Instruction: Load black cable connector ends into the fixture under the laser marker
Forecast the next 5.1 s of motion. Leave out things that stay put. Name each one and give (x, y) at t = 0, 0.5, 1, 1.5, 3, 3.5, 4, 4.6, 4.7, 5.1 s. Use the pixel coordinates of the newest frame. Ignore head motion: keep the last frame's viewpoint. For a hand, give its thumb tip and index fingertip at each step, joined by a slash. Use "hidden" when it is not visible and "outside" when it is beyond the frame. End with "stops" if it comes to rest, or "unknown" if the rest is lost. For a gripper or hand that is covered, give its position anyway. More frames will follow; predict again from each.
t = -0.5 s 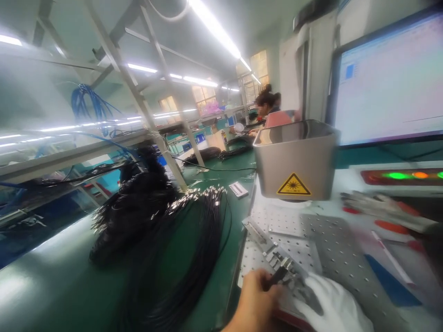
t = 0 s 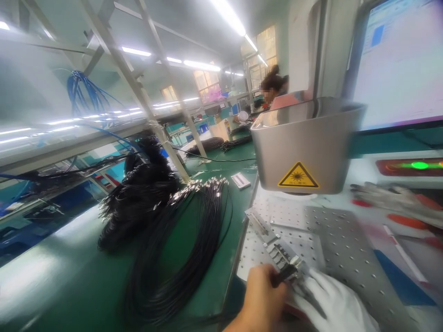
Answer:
bunch of black cables with metal connectors: (282, 276) (283, 277) (284, 276) (282, 275) (280, 271) (275, 276) (278, 271) (277, 267) stops
left hand: (281, 289)/(280, 290) (283, 292)/(280, 291) (283, 291)/(280, 292) (284, 290)/(281, 288) (279, 277)/(278, 284) (272, 264)/(269, 266) (273, 270)/(271, 278) (275, 272)/(276, 280) stops

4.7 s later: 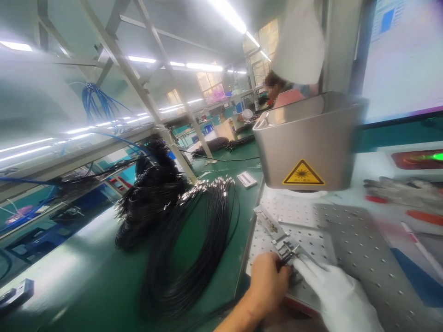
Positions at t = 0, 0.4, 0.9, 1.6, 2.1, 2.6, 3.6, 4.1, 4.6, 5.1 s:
bunch of black cables with metal connectors: (285, 265) (285, 264) (284, 273) (286, 273) (287, 266) (288, 268) (295, 271) (300, 277) (285, 271) (287, 272)
left hand: (285, 270)/(286, 276) (284, 268)/(285, 275) (282, 270)/(280, 269) (284, 272)/(276, 274) (280, 265)/(281, 273) (282, 265)/(283, 273) (288, 286)/(287, 280) (290, 284)/(293, 282) (282, 262)/(278, 265) (282, 264)/(276, 268)
right hand: (327, 277)/(299, 262) (321, 276)/(296, 262) (318, 269)/(301, 258) (329, 276)/(299, 259) (304, 261)/(300, 255) (303, 262)/(297, 257) (294, 241)/(292, 245) (301, 249)/(298, 254) (304, 245)/(295, 247) (322, 270)/(313, 268)

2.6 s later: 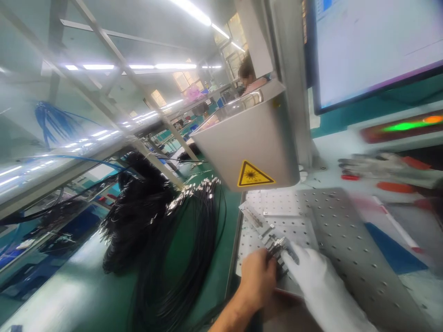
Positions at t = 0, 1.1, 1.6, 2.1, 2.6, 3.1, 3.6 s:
bunch of black cables with metal connectors: (277, 263) (283, 264) (289, 269) (271, 269) (274, 268) stops
left hand: (270, 261)/(273, 269) (277, 283)/(277, 275) (280, 279)/(283, 276) (267, 260)/(264, 264) (270, 260)/(264, 266) (270, 263)/(264, 266) (270, 262)/(271, 265)
right hand: (291, 253)/(287, 248) (280, 235)/(280, 238) (287, 241)/(286, 246) (289, 237)/(283, 239) (308, 260)/(300, 258) (302, 249)/(290, 243) (286, 240)/(289, 247)

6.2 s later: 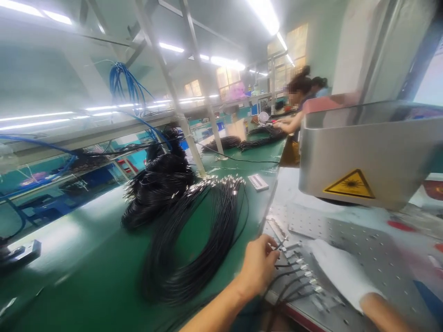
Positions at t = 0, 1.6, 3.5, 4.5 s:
bunch of black cables with metal connectors: (285, 281) (291, 286) (291, 275) (288, 272)
left hand: (277, 257)/(280, 252) (288, 270)/(289, 263) (281, 269)/(280, 268) (314, 298)/(310, 283)
right hand: (314, 243)/(309, 255) (300, 247)/(306, 258) (308, 238)/(309, 250) (344, 275)/(326, 266)

